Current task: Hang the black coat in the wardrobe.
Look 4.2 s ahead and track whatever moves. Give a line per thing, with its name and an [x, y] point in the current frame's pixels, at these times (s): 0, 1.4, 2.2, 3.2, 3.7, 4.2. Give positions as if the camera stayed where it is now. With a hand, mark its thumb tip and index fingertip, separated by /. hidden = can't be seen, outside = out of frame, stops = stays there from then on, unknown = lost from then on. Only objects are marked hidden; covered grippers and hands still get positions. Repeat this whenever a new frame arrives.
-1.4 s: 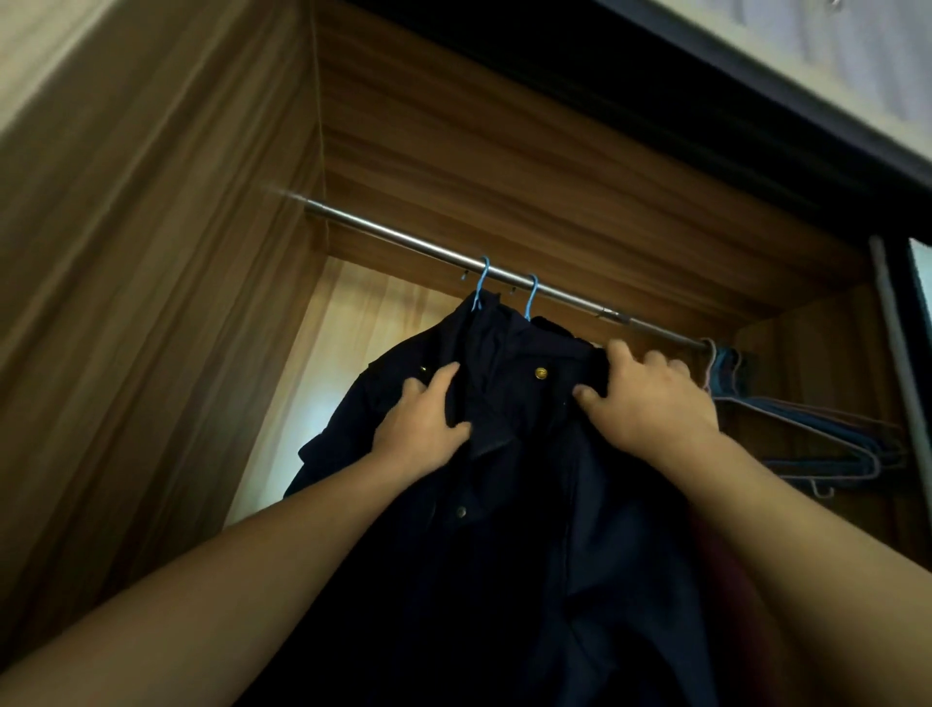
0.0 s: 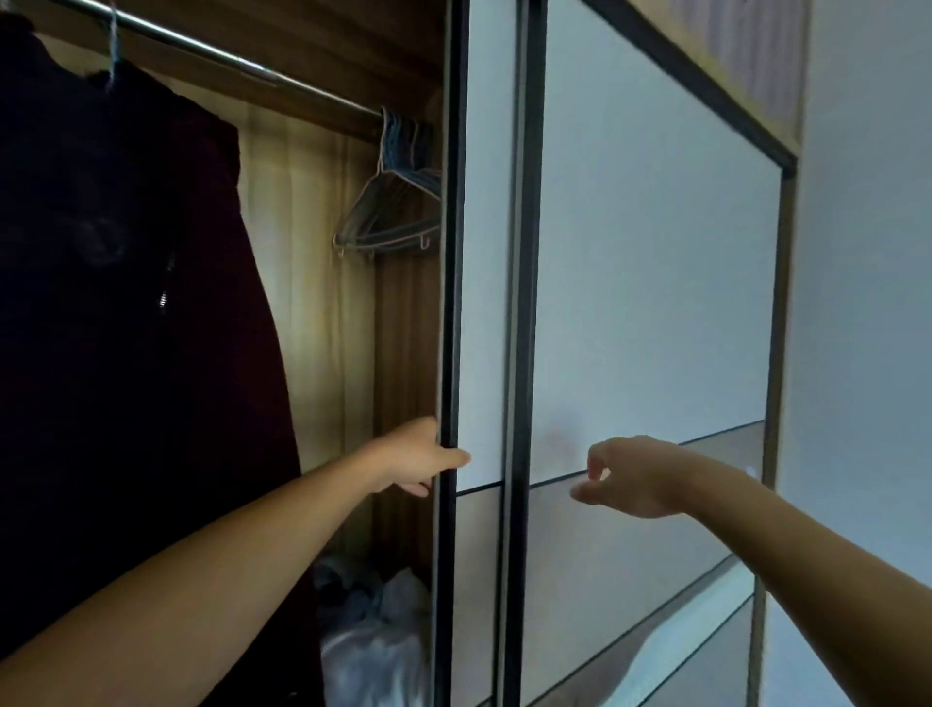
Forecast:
sliding wardrobe door: [481, 364] [224, 457] [53, 527] [180, 498] stops
left hand: [471, 454]/[453, 437] outside outside outside [627, 681]/[570, 582] [688, 570]/[653, 520]
right hand: [572, 485]/[598, 482] [219, 532]/[268, 542] outside/[60, 575] [314, 700]/[333, 671] [764, 640]/[747, 611] [785, 569]/[778, 551]

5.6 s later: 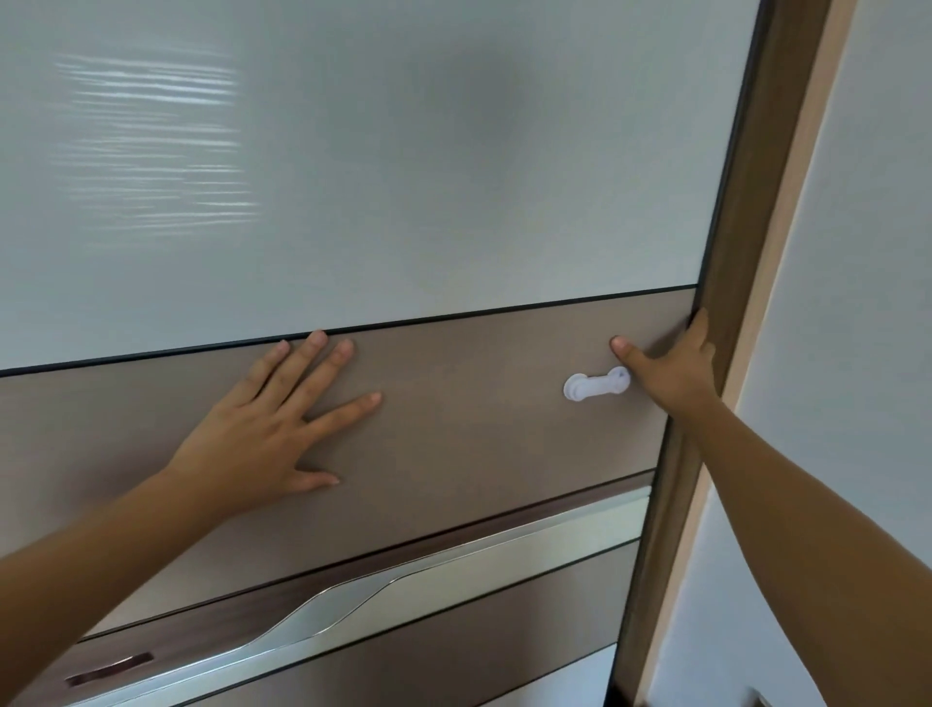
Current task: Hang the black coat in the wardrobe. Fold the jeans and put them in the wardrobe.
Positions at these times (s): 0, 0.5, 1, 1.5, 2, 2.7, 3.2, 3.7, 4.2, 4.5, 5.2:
sliding wardrobe door with white latch: [364, 350] [246, 362] [28, 396] outside outside outside outside outside outside outside hidden
left hand: [339, 469]/[370, 385] [199, 513]/[230, 410] outside/[2, 448] outside outside outside outside unknown
right hand: [611, 341]/[698, 313] [510, 360]/[613, 327] [351, 387]/[476, 349] [174, 415]/[327, 374] [65, 463]/[196, 393] outside/[98, 427] outside outside unknown

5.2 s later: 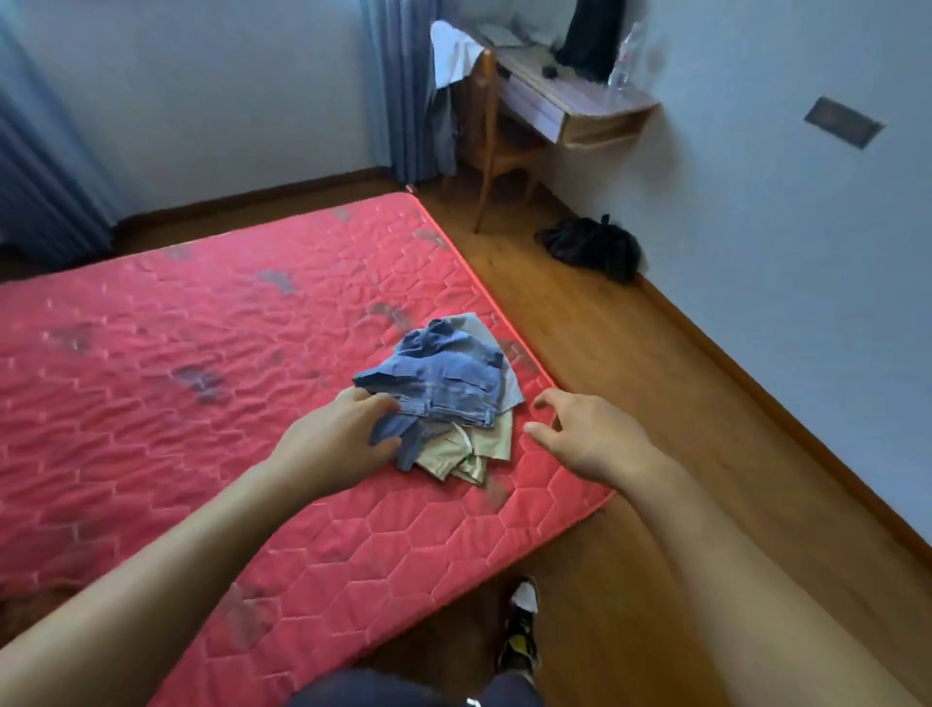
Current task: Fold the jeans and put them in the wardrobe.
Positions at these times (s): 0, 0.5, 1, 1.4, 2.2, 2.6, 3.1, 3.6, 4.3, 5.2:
blue jeans: [434, 382] [434, 382] [434, 382] [428, 371] [371, 367] [244, 365] [176, 365] [142, 342] [88, 340] [161, 385]
left hand: [399, 438]/[402, 406] [403, 428]/[392, 422] [387, 427]/[386, 425] [393, 414]/[392, 412] [254, 359]/[269, 360] outside/[24, 284] outside outside outside outside
right hand: [524, 425]/[532, 409] [485, 394]/[489, 387] [467, 436]/[459, 422] [470, 432]/[471, 410] [456, 320]/[450, 321] [363, 326]/[378, 285] [289, 198]/[246, 208] [178, 154]/[231, 146] [126, 16]/[191, 27] [192, 191]/[204, 202]

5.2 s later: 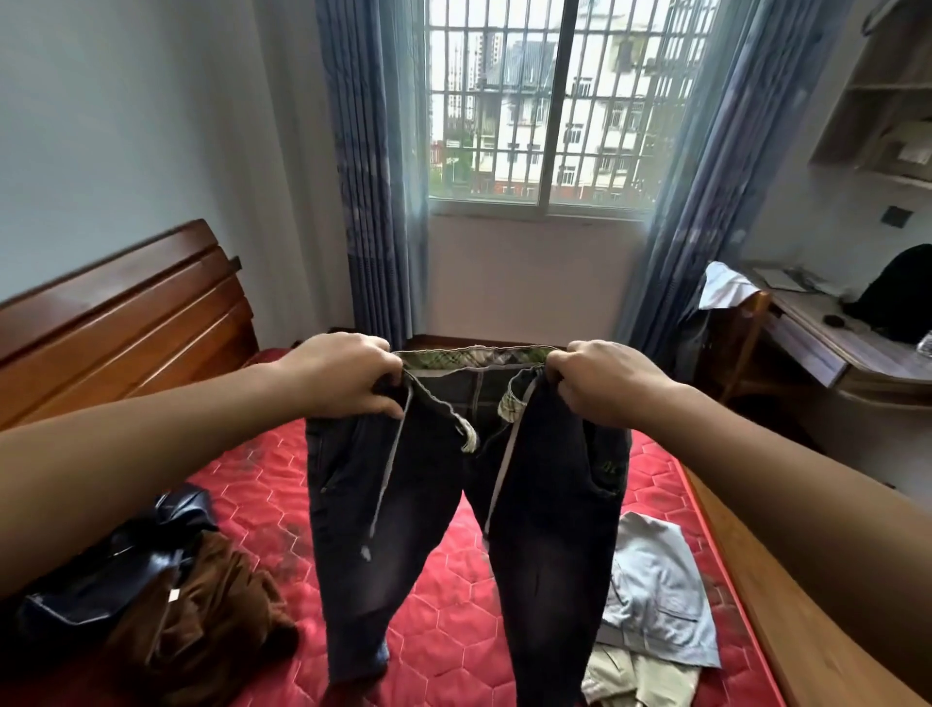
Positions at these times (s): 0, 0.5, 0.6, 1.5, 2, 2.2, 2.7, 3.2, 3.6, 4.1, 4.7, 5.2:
blue jeans: [469, 481] [470, 491] [470, 483] [466, 519] [434, 498] [447, 509] [465, 456] [481, 464] [456, 451] [409, 428] [470, 447] [533, 487]
left hand: [398, 409]/[396, 389] [377, 394]/[439, 372] [394, 395]/[446, 367] [445, 429]/[480, 395] [404, 375]/[446, 370] [381, 377]/[424, 331] [387, 322]/[420, 272] [461, 317]/[468, 299] [449, 271]/[450, 256] [390, 267]/[388, 252] [463, 254]/[461, 238] [449, 356]/[447, 321]
right hand: [556, 376]/[556, 382] [565, 383]/[512, 366] [558, 383]/[516, 363] [538, 417]/[522, 404] [527, 430]/[542, 414] [526, 399]/[539, 385] [516, 360]/[512, 337] [534, 435]/[526, 401] [554, 436]/[556, 440] [527, 445]/[510, 410] [521, 350]/[518, 300] [574, 312]/[571, 285]

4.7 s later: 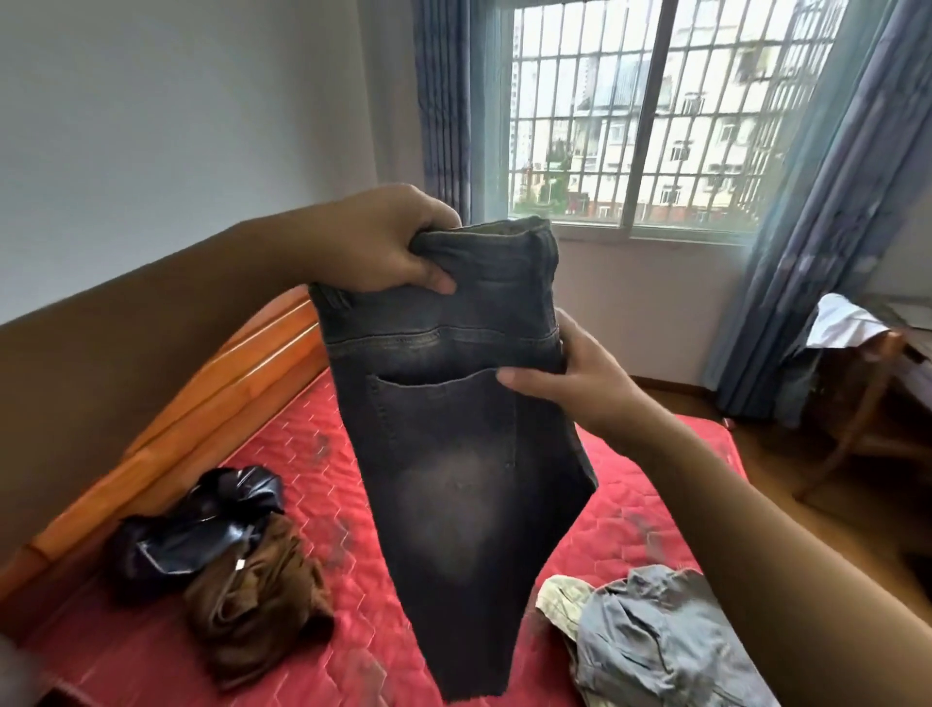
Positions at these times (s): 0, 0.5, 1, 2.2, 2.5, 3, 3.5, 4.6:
blue jeans: [459, 466] [513, 515] [491, 520] [443, 515] [447, 556] [447, 556] [444, 603] [425, 629]
left hand: [449, 283]/[448, 268] [427, 378]/[428, 344] [400, 384]/[415, 344] [414, 408]/[413, 380] [406, 497]/[401, 477] [413, 694]/[402, 679] outside outside
right hand: [504, 377]/[510, 328] [552, 344]/[545, 318] [568, 373]/[556, 351] [471, 413]/[476, 393] [470, 493]/[476, 480] [474, 703]/[486, 688] outside outside

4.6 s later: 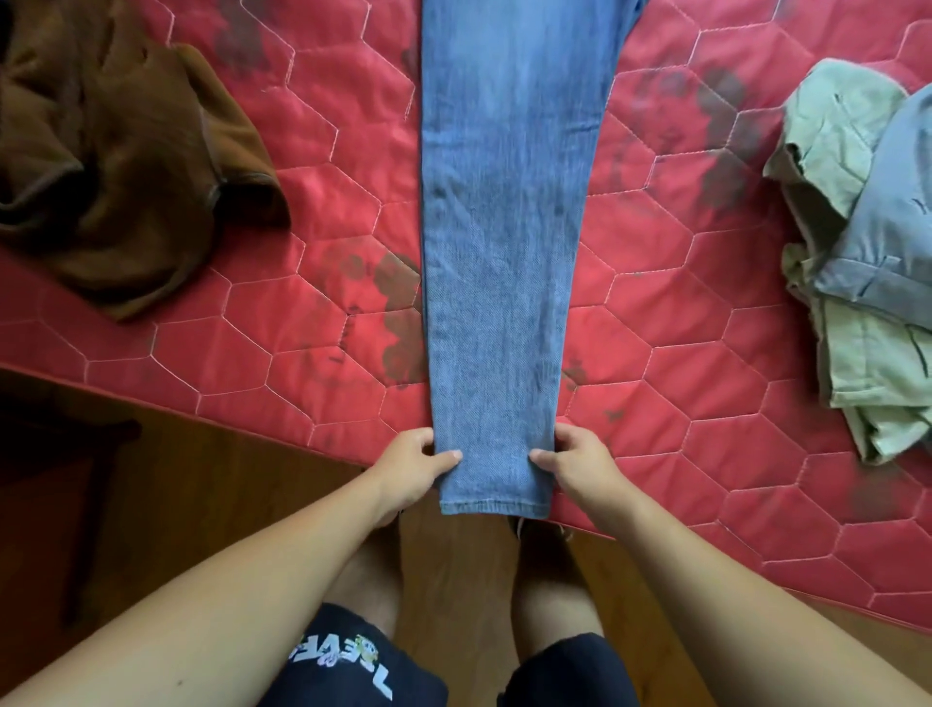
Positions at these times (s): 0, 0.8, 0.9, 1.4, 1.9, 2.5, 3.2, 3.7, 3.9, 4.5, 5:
blue jeans: [507, 211] [510, 127] [510, 85] [506, 116] [502, 178] [500, 121] [506, 148] [493, 232] [497, 233] [498, 215] [493, 195]
left hand: [458, 457]/[462, 447] [432, 310]/[437, 297] [449, 181]/[443, 188] [436, 304]/[448, 293] [443, 339]/[444, 340] [421, 148]/[424, 143] [438, 347]/[447, 330] [421, 410]/[431, 384] [426, 322]/[437, 319] [431, 85]/[428, 81] [428, 339]/[434, 331]
right hand: [536, 458]/[524, 440] [565, 306]/[547, 294] [557, 172]/[543, 172] [532, 284]/[524, 281] [531, 316]/[523, 316] [532, 135]/[534, 155] [539, 339]/[529, 329] [512, 420]/[504, 415] [507, 325]/[508, 333] [504, 80]/[512, 85] [524, 352]/[517, 352]

